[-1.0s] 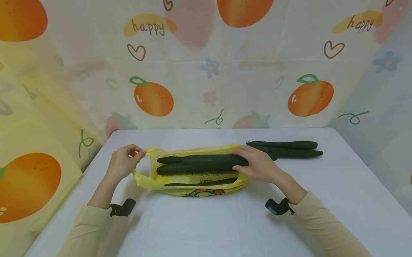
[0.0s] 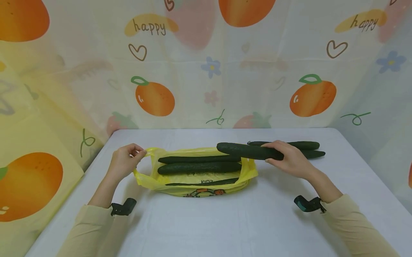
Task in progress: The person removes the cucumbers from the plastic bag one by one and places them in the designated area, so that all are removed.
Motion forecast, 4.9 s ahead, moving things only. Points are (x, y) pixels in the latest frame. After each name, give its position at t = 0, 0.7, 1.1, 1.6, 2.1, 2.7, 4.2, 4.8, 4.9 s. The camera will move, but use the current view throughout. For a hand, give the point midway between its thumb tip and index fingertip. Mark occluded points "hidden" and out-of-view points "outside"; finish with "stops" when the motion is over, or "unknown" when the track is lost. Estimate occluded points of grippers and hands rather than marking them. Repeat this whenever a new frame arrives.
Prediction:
dark green cucumber: (263, 152) (283, 149) (291, 151) (294, 156) (295, 159) stops
right hand: (260, 154) (280, 151) (287, 152) (289, 158) (290, 161) (291, 161) (292, 160) (291, 154) (289, 153)

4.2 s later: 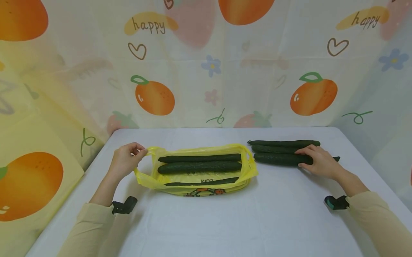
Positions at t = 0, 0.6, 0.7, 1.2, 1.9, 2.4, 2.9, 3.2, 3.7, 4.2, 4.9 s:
right hand: (293, 160) (292, 153) (290, 152) (281, 148) (257, 145) (238, 147) (221, 150) (212, 153) (199, 155) (191, 158) (191, 163)

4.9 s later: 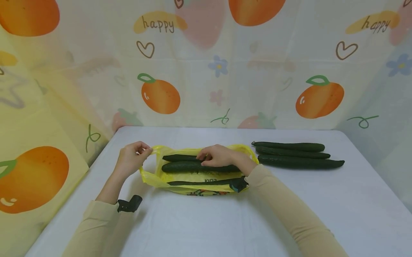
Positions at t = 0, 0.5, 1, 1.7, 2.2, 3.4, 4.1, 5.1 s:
dark green cucumber: (203, 167) (202, 168) (203, 169) (203, 170) (203, 170) (199, 160) (192, 152) (225, 150)
right hand: (196, 162) (195, 164) (196, 168) (197, 169) (196, 170) (196, 159) (193, 150) (224, 150)

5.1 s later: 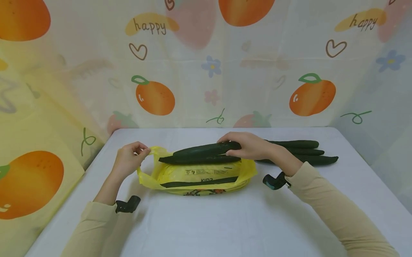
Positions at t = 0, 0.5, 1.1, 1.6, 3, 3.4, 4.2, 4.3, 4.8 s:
dark green cucumber: (219, 149) (240, 145) (269, 144) (289, 149) (304, 166) stops
right hand: (218, 149) (240, 145) (266, 144) (284, 149) (295, 166) stops

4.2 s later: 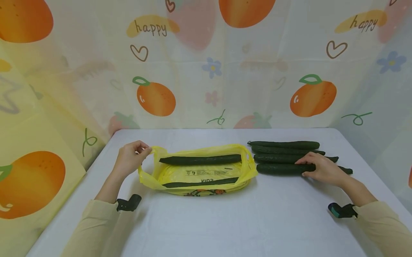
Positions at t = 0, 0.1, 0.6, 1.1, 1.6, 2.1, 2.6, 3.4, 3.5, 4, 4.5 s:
right hand: (295, 170) (295, 169) (296, 169) (292, 165) (284, 157) (267, 153) (244, 152) (208, 166) (206, 168) (199, 176) (198, 183)

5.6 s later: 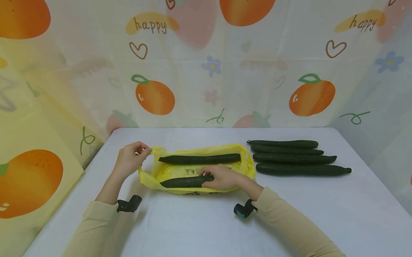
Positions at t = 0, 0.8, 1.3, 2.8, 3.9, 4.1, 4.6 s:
dark green cucumber: (200, 182) (197, 171) (192, 165) (209, 146) (266, 154) (284, 159) (300, 172)
right hand: (196, 180) (198, 170) (195, 165) (212, 147) (269, 155) (279, 159) (296, 173)

